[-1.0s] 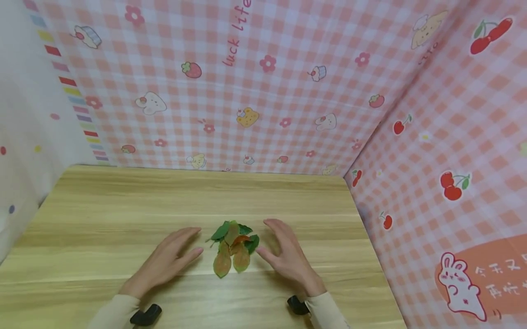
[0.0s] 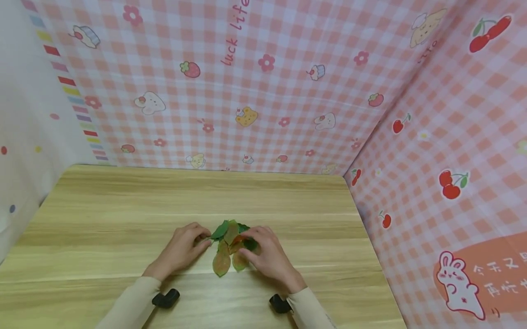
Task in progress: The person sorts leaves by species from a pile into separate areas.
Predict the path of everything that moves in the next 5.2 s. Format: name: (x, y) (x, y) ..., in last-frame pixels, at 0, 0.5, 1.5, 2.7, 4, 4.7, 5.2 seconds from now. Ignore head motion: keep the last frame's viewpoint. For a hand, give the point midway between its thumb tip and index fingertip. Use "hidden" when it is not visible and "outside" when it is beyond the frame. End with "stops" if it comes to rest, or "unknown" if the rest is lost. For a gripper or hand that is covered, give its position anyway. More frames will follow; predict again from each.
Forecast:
small orange leaf: (239, 261) (239, 262) (238, 260) (236, 250) (260, 212) (268, 205) (270, 206)
right hand: (240, 239) (238, 241) (239, 246) (245, 234) (262, 216) (266, 211) (272, 207)

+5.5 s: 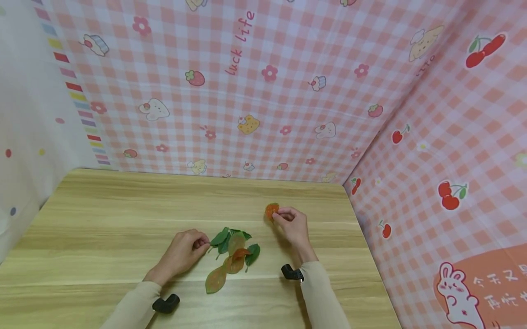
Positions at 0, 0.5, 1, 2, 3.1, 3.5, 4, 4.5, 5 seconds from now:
broad green leaf: (219, 238) (220, 238) (219, 237) (214, 227) (170, 214) (146, 208) (126, 205) (116, 206) (116, 207)
left hand: (210, 243) (210, 242) (210, 242) (205, 236) (169, 225) (148, 220) (128, 216) (115, 215) (114, 216)

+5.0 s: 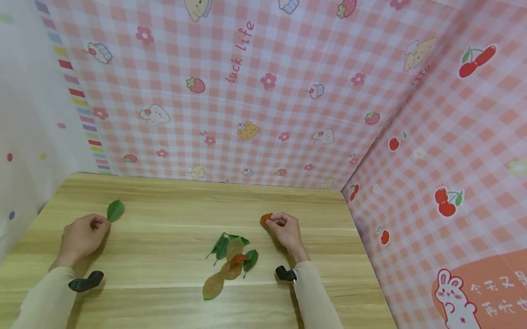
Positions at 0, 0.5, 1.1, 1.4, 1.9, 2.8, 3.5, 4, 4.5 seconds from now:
left hand: (113, 220) (112, 220) (113, 221) (114, 221) (113, 216) (170, 225) (207, 241) (213, 244) (213, 246)
right hand: (266, 218) (266, 218) (267, 218) (266, 218) (267, 218) (262, 233) (243, 255) (241, 259) (239, 260)

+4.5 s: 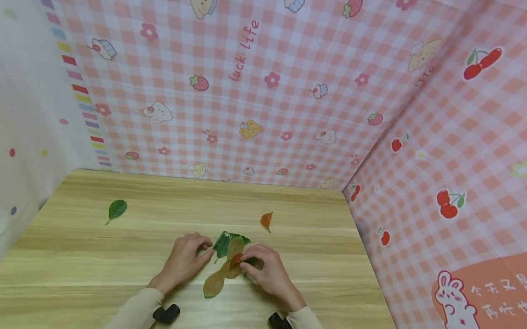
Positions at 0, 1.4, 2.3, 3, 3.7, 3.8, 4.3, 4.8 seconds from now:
curled orange leaf: (233, 266) (237, 271) (244, 237) (257, 229) (257, 233) (259, 233) (273, 228) (282, 225)
right hand: (240, 259) (245, 259) (256, 239) (258, 236) (263, 234) (265, 232) (276, 227) (284, 225)

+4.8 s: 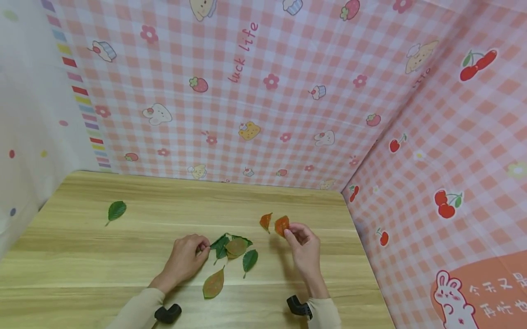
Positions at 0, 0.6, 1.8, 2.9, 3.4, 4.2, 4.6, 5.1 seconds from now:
narrow green leaf: (217, 242) (218, 242) (218, 242) (217, 241) (214, 239) (192, 227) (167, 217) (143, 213)
left hand: (211, 245) (211, 245) (211, 245) (211, 244) (206, 242) (186, 233) (162, 224) (140, 220)

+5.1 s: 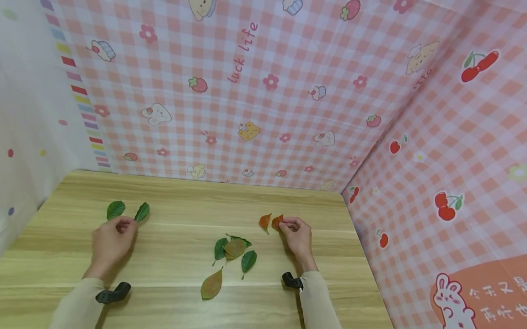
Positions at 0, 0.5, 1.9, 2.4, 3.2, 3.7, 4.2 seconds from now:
narrow green leaf: (142, 213) (133, 210) stops
left hand: (139, 220) (129, 217) (129, 217) (131, 217) (157, 224) (195, 234) (215, 240)
right hand: (279, 220) (279, 220) (278, 220) (280, 218) (274, 230) (248, 244) (228, 257)

